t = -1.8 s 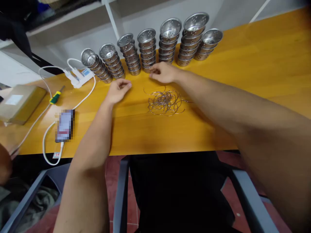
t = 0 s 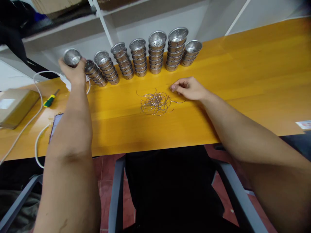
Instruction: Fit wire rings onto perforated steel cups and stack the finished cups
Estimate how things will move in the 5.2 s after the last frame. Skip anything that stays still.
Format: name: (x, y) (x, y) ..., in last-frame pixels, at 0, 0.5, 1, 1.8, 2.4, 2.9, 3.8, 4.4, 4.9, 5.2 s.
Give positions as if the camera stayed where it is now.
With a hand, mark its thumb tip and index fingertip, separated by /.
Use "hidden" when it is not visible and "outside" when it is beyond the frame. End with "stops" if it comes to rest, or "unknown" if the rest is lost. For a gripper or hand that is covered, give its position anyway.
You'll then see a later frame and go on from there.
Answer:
perforated steel cup: (72, 58) (141, 87) (143, 91) (139, 93) (143, 94) (148, 94) (149, 97) (147, 98) stops
curved wire ring: hidden hidden hidden (160, 93) (153, 89) (157, 88) (154, 91) (151, 95) (149, 98) (149, 98)
left hand: (80, 47)/(71, 60) (149, 94)/(139, 80) (149, 102)/(137, 82) (136, 101)/(138, 86) (148, 108)/(142, 85) (151, 108)/(147, 88) (152, 109)/(150, 90) (158, 106)/(150, 94) (155, 109)/(149, 94) (156, 107)/(149, 94)
right hand: (167, 88)/(172, 91) (159, 98)/(153, 96) (155, 99)/(154, 102) (161, 97)/(161, 94) (143, 89)/(149, 89) (149, 88)/(153, 89) (149, 91)/(151, 91) (147, 94)/(151, 96) (149, 103)/(152, 99) (147, 104)/(152, 100)

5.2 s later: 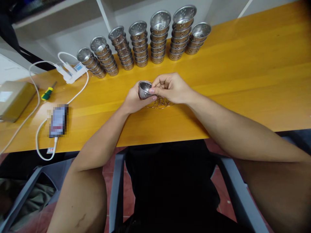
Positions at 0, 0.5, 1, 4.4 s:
perforated steel cup: (145, 90) (145, 90) (142, 85) (217, 65)
curved wire ring: (148, 89) (147, 89) (142, 85) (219, 63)
left hand: (156, 100)/(149, 85) (156, 101)/(149, 84) (154, 94)/(143, 76) (147, 94)/(146, 76)
right hand: (147, 96)/(152, 92) (147, 97)/(151, 92) (146, 93)/(149, 86) unknown

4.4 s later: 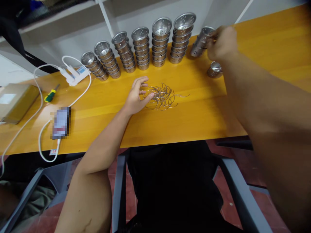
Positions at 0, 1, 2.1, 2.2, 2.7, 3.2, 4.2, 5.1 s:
perforated steel cup: hidden (149, 78) (152, 78) (150, 83) (146, 86) (144, 84) (148, 87) (148, 83)
perforated steel cup: hidden (144, 86) (128, 82) stops
perforated steel cup: hidden (141, 92) (129, 90) stops
curved wire ring: hidden hidden hidden hidden hidden (161, 90) (164, 79) (159, 77)
left hand: (149, 96)/(148, 79) (152, 94)/(145, 80) (154, 93)/(141, 69) (157, 97)/(145, 72) (151, 96)/(142, 75) (148, 93)/(138, 74) (154, 97)/(146, 75) (151, 95)/(145, 75)

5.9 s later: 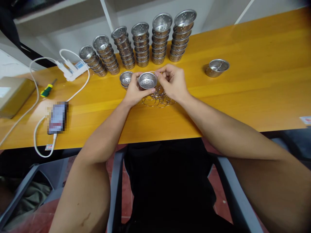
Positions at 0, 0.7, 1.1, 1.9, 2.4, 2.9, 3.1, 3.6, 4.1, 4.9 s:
perforated steel cup: (147, 81) (148, 80) (147, 81) (151, 85) (148, 85) (148, 87) (149, 86) (149, 86) (146, 84) (212, 50)
curved wire ring: (157, 75) (158, 75) (156, 77) (157, 81) (153, 83) (152, 86) (152, 86) (151, 87) (148, 84) (213, 47)
left hand: (151, 94)/(144, 74) (150, 95)/(145, 73) (151, 95)/(146, 73) (153, 99)/(151, 78) (156, 93)/(152, 81) (157, 99)/(152, 80) (156, 98)/(152, 81) (156, 98)/(152, 80) (154, 94)/(148, 75) (149, 88)/(142, 67)
right hand: (149, 72)/(150, 75) (150, 77)/(155, 75) (148, 81)/(152, 78) (151, 82)/(153, 81) (150, 82)/(155, 82) (153, 91)/(156, 86) (155, 90)/(157, 87) (152, 92)/(155, 87) (148, 94)/(152, 87) (191, 63)/(205, 38)

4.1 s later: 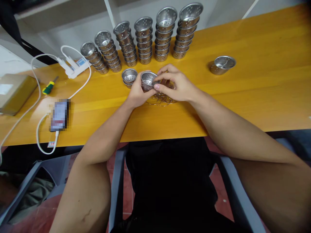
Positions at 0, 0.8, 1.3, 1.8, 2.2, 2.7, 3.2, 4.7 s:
perforated steel cup: (149, 81) (217, 45) (224, 50) (231, 56) stops
perforated steel cup: (129, 76) (129, 76) (129, 76) (130, 74) (131, 73) (129, 73) (140, 71) (152, 80)
curved wire ring: (151, 81) (218, 42) (225, 47) (233, 53) stops
curved wire ring: hidden hidden hidden hidden hidden (162, 83) (166, 78) (163, 72)
left hand: (156, 92)/(150, 72) (151, 86)/(144, 64) (141, 76)/(127, 63) unknown
right hand: (150, 91)/(154, 85) (195, 60)/(210, 34) unknown

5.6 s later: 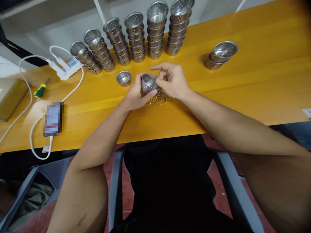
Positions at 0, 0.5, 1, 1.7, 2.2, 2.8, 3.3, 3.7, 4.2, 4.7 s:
perforated steel cup: (224, 51) (224, 51) (224, 51) (224, 51) (224, 51) (226, 28) (229, 35) (231, 43) stops
curved wire ring: (153, 80) (148, 83) (149, 84) (148, 82) (145, 79) (228, 24) (230, 33) (233, 40) stops
left hand: (154, 96)/(148, 76) (153, 92)/(149, 81) (154, 96)/(150, 79) (152, 94)/(147, 76) (152, 94)/(145, 70) (150, 91)/(141, 66) (147, 91)/(143, 69) (148, 90)/(144, 71) (134, 76)/(123, 63) (133, 80)/(119, 66)
right hand: (148, 82)/(149, 76) (149, 88)/(152, 85) (150, 88)/(155, 83) (148, 85)/(151, 76) (145, 92)/(147, 84) (214, 45)/(227, 14) unknown

